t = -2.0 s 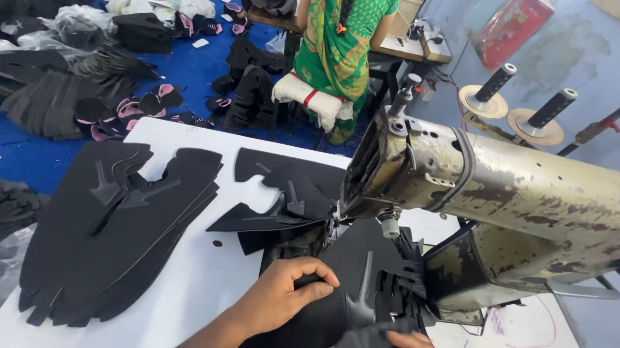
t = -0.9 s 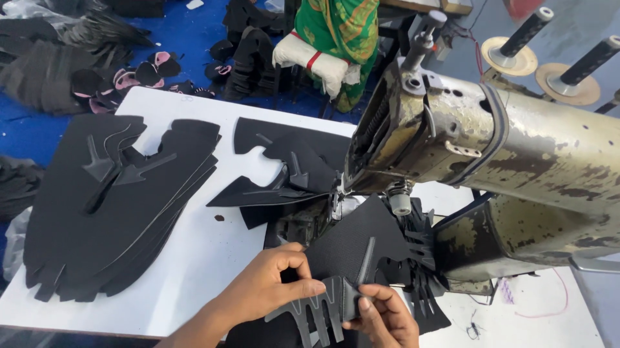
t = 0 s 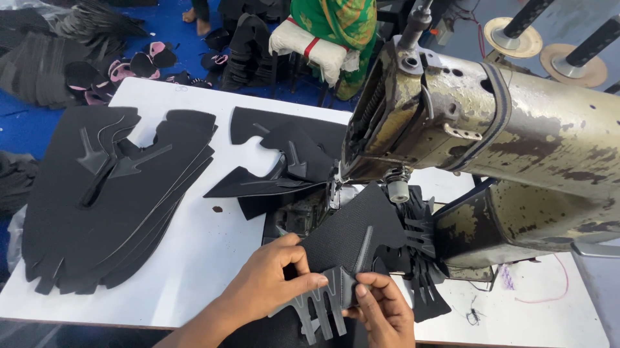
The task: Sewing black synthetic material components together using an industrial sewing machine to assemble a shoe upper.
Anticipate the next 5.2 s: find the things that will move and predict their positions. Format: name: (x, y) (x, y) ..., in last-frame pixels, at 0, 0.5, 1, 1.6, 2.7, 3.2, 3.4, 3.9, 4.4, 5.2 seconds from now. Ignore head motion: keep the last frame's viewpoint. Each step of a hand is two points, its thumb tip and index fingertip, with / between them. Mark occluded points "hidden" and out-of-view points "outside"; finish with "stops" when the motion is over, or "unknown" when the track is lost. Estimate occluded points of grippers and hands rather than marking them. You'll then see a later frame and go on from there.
black shoe upper panel with arrow marks: (327, 276) (327, 277) (336, 261) (330, 271) (334, 265) (329, 263) (329, 262) (330, 260) (326, 261) (318, 265)
grey pronged overlay piece: (320, 296) (317, 299) (327, 292) (323, 300) (324, 292) (325, 288) (327, 286) (326, 286) (325, 281) (321, 285)
left hand: (324, 283)/(293, 287) (323, 285)/(293, 287) (324, 285)/(294, 287) (322, 287)/(294, 288) (322, 286)/(298, 282) (309, 273)/(312, 246) (309, 283)/(318, 252) (308, 283)/(318, 255) (308, 279)/(317, 249) (323, 277)/(312, 251)
right hand: (364, 288)/(359, 277) (359, 293)/(358, 282) (344, 291)/(363, 275) (349, 299)/(360, 280) (348, 293)/(368, 279) (352, 289)/(371, 274) (352, 287)/(372, 274) (355, 287)/(375, 275) (356, 285)/(377, 269) (353, 287)/(372, 266)

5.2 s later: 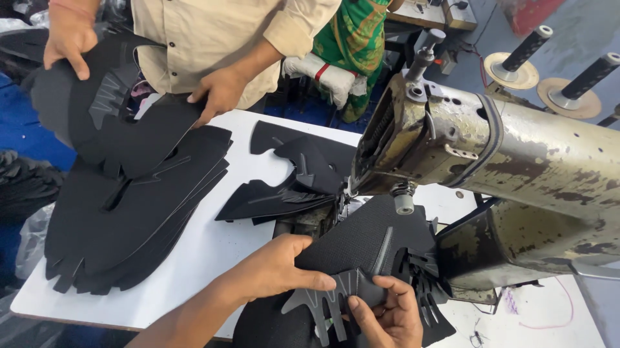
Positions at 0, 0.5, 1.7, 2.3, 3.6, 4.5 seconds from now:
black shoe upper panel with arrow marks: (325, 276) (318, 279) (320, 283) (319, 283) (325, 283) (307, 253)
grey pronged overlay piece: (326, 296) (320, 297) (321, 300) (318, 302) (319, 308) (307, 258)
left hand: (331, 286)/(320, 262) (330, 284)/(333, 261) (329, 291)/(336, 250) (327, 293)/(320, 238) (328, 285)/(318, 282) (324, 234)/(325, 231)
right hand: (357, 301)/(376, 280) (357, 297)/(367, 278) (361, 301)/(363, 281) (347, 311)/(362, 284) (342, 317)/(345, 295) (332, 273)/(337, 255)

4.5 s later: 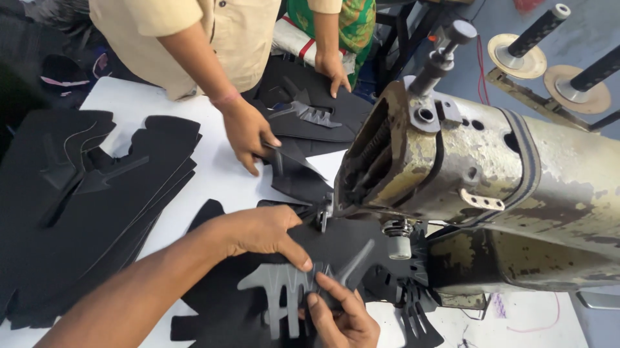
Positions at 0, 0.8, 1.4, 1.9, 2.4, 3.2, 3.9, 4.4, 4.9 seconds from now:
black shoe upper panel with arrow marks: (286, 280) (283, 260) (281, 262) (284, 265) (287, 268) (284, 277) stops
grey pronged overlay piece: (286, 286) (296, 241) (295, 244) (298, 240) (302, 253) (303, 247) (303, 249) stops
left hand: (304, 266)/(306, 256) (308, 223)/(313, 219) (305, 231)/(315, 213) (308, 227)/(319, 205) (314, 244)/(313, 182) (311, 248)/(311, 205) (307, 246)/(308, 203) (308, 244)/(309, 205) (319, 245)/(305, 208)
right hand: (314, 298)/(321, 278) (325, 246)/(339, 223) (322, 246)/(341, 223) (328, 242)/(344, 221) (337, 254)/(343, 233) (332, 246)/(332, 232) (327, 258)/(325, 239) (331, 260)/(325, 242) (336, 266)/(328, 252)

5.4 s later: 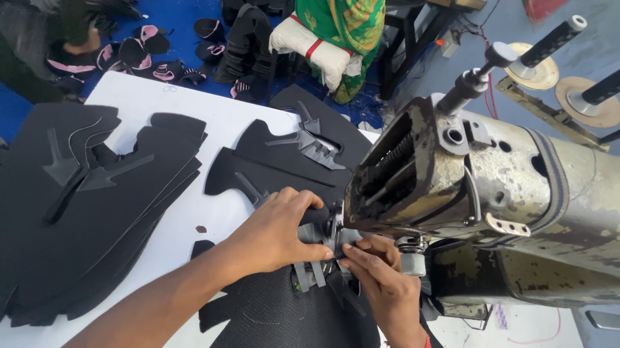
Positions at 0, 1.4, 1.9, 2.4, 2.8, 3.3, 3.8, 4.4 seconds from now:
black shoe upper panel with arrow marks: (295, 280) (301, 270) (301, 268) (349, 280) (333, 252) (333, 255) (328, 249) (328, 252)
grey pronged overlay piece: (312, 256) (315, 245) (315, 241) (313, 257) (328, 266) (329, 269) (332, 267) (334, 267)
left hand: (329, 260)/(316, 211) (324, 248)/(324, 191) (324, 242)/(333, 185) (323, 235)/(325, 223) (320, 248)/(319, 237) stops
right hand: (346, 264)/(349, 246) (344, 252)/(348, 237) (342, 272)/(346, 261) unknown

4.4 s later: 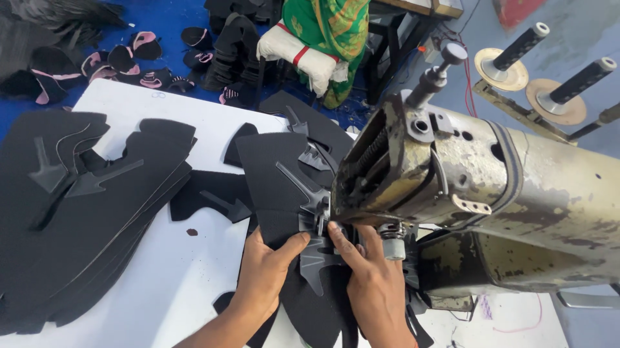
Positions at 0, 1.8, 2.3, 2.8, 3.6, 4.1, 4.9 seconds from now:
black shoe upper panel with arrow marks: (312, 240) (308, 245) (308, 245) (322, 250) (294, 252) (297, 232) (299, 221)
grey pronged overlay piece: (318, 253) (311, 247) (311, 247) (323, 249) (312, 238) (314, 234) (315, 243)
black shoe upper with stitched grey overlay: (231, 203) (180, 219) (193, 142) (278, 141) stops
left hand: (306, 239)/(306, 226) (193, 212)/(173, 229) (186, 133)/(180, 141) (286, 214)/(295, 236) (306, 260)/(312, 259) (297, 241)/(298, 238) (298, 224)/(307, 219)

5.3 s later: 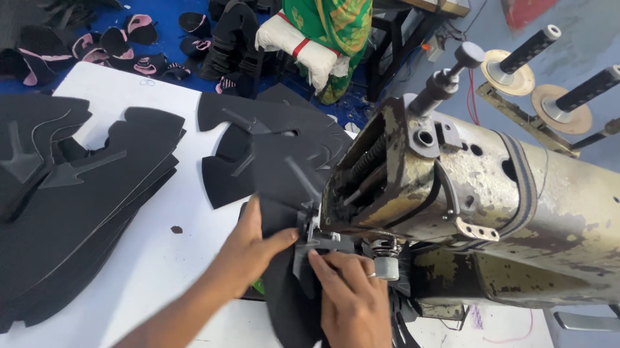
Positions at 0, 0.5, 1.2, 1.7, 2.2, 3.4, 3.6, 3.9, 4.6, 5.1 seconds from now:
black shoe upper panel with arrow marks: (300, 237) (299, 254) (289, 267) (285, 267) (281, 263) (278, 265) (280, 266) (286, 268) (293, 272) (309, 264)
grey pronged overlay piece: (310, 253) (306, 252) (299, 249) (292, 242) (293, 250) (292, 250) (296, 251) (302, 255) (306, 252) (305, 251)
left hand: (292, 225)/(274, 185) (304, 224)/(301, 172) (300, 248)/(301, 210) (298, 256)/(297, 209) (295, 230)/(282, 228) (306, 250)/(279, 241) (307, 252)/(278, 242) (309, 252)/(281, 243) (315, 265)/(286, 242) (316, 256)/(287, 242)
right hand: (331, 282)/(315, 249) (331, 265)/(327, 257) (328, 252)/(327, 235) (331, 273)/(315, 248) (319, 259)/(319, 243) (319, 264)/(314, 248) (323, 269)/(316, 250) (335, 270)/(316, 251) (345, 260)/(330, 245) (349, 254)/(329, 240)

